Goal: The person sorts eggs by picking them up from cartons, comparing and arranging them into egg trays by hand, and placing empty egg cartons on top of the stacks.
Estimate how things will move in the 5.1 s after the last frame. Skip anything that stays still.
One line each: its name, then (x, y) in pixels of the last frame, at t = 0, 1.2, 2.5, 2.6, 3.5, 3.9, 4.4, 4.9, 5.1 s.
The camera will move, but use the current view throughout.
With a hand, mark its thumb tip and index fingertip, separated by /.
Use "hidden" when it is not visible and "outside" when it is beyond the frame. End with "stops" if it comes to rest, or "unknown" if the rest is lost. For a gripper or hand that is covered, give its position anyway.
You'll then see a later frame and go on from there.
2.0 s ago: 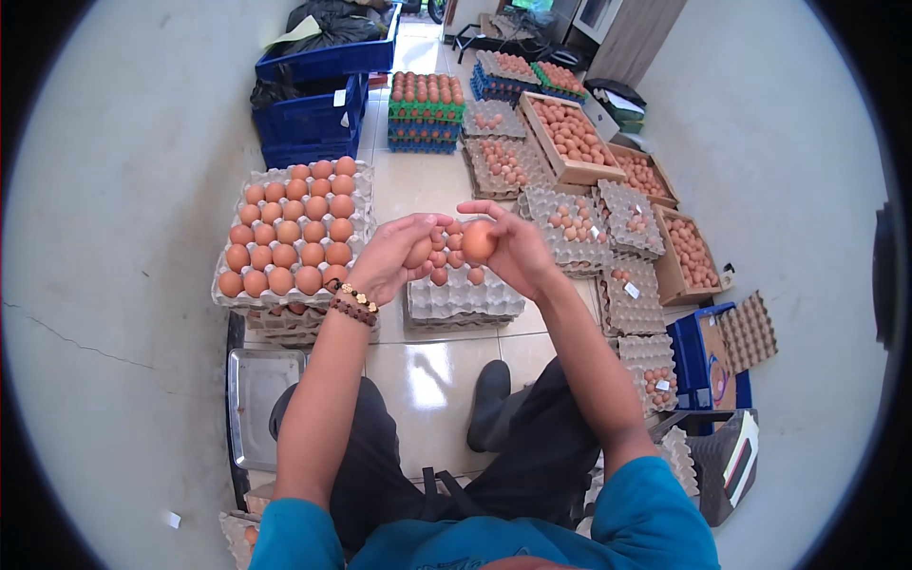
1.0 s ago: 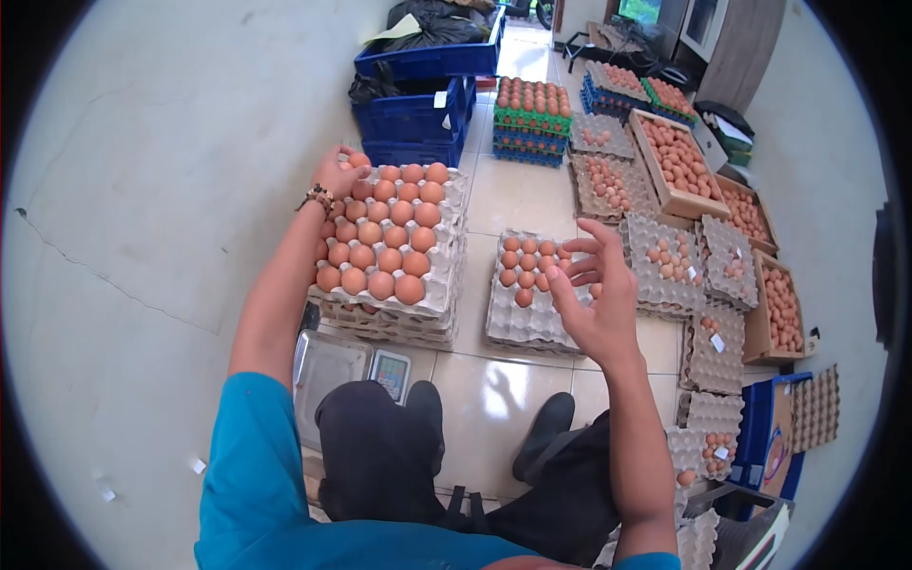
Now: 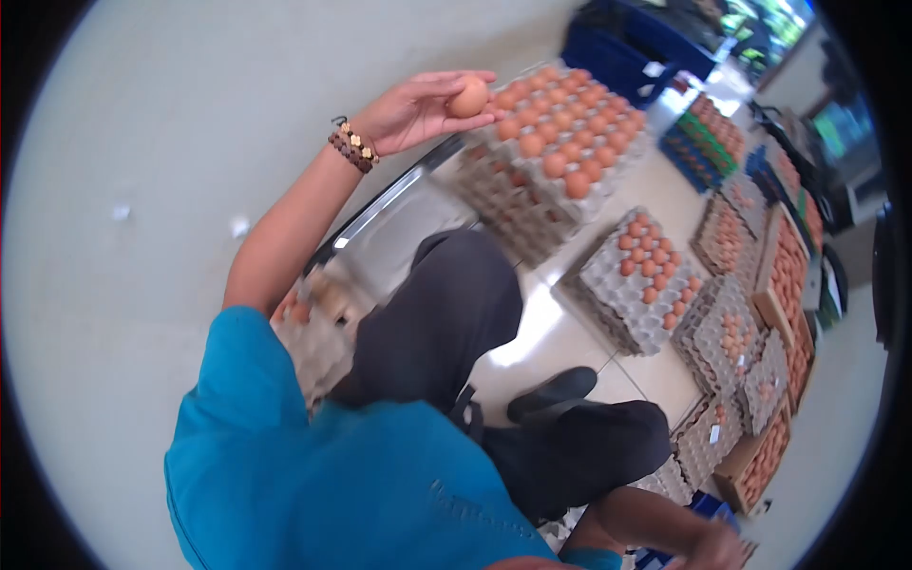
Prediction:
brown egg: (467, 97) hidden (286, 326) stops
brown egg: hidden hidden (676, 257) (685, 255) (683, 237) (693, 241) (711, 248) (646, 122) (575, 53)
left hand: (461, 72)/(493, 80) (302, 290)/(299, 275) (615, 287)/(622, 280) (614, 287)/(623, 279) (660, 252)/(674, 220) (690, 259)/(699, 238) (698, 226)/(690, 222) (648, 115)/(640, 118) (581, 47)/(565, 46)

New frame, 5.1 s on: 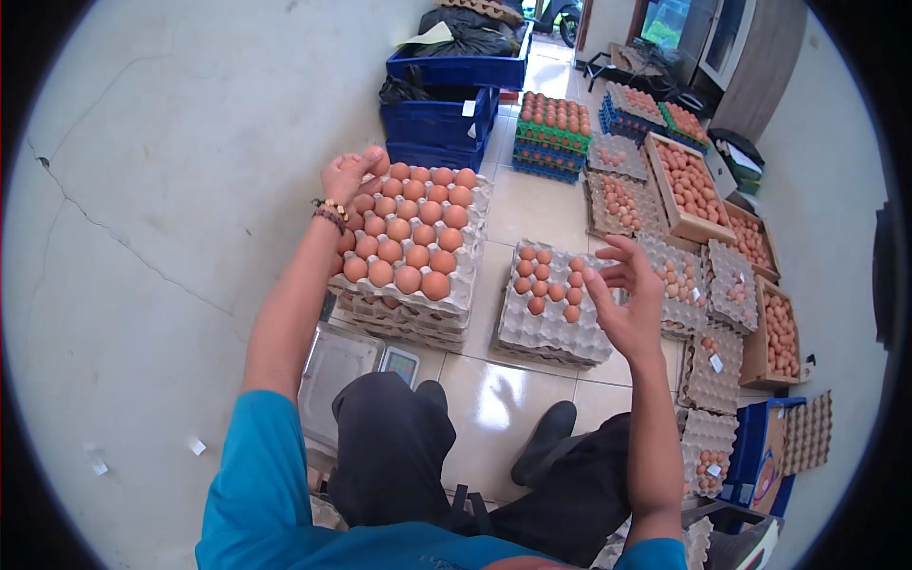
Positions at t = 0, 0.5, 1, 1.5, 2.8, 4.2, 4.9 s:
brown egg: (375, 161) (378, 166) hidden hidden hidden hidden (287, 254)
empty cardboard egg tray: hidden hidden hidden hidden hidden outside (704, 412)
left hand: (376, 153)/(364, 160) (383, 160)/(370, 164) (381, 164)/(368, 170) (369, 153)/(360, 170) (272, 524)/(254, 516) (412, 366)/(413, 348) (600, 468)/(599, 395)
right hand: (588, 274)/(607, 242) (607, 266)/(617, 241) (623, 262)/(624, 250) (622, 259)/(619, 257) (580, 288)/(578, 284) outside/(693, 569) (637, 468)/(801, 415)

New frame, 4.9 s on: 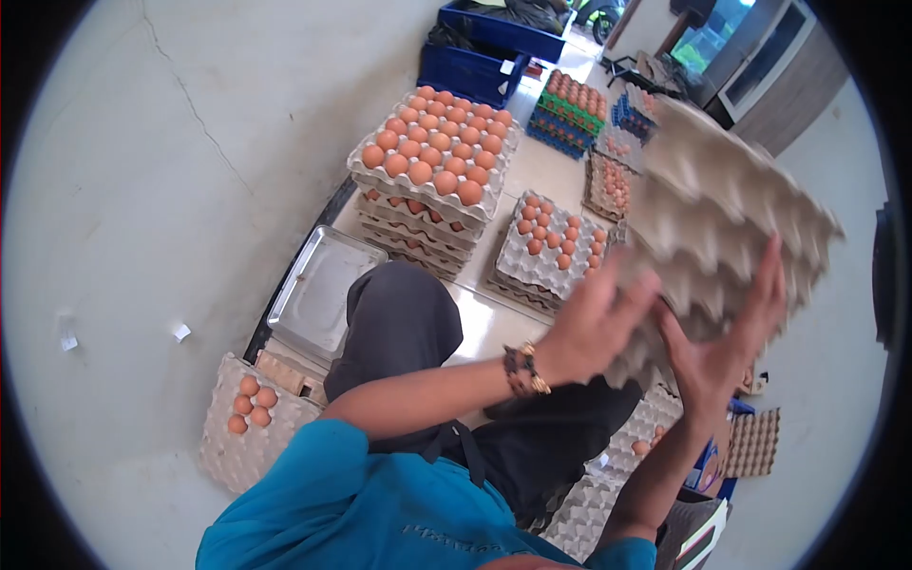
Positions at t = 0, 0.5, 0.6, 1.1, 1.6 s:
empty cardboard egg tray: (717, 235) (490, 100) (479, 104) (437, 126) (454, 138)
left hand: (653, 281)/(634, 255) (422, 110)/(421, 115) (429, 114)/(427, 125) (395, 153)/(393, 165) (428, 137)/(421, 116)
right hand: (673, 294)/(774, 236) (576, 155)/(595, 162) (532, 134)/(557, 140) (498, 158)/(503, 149) (517, 253)/(511, 256)

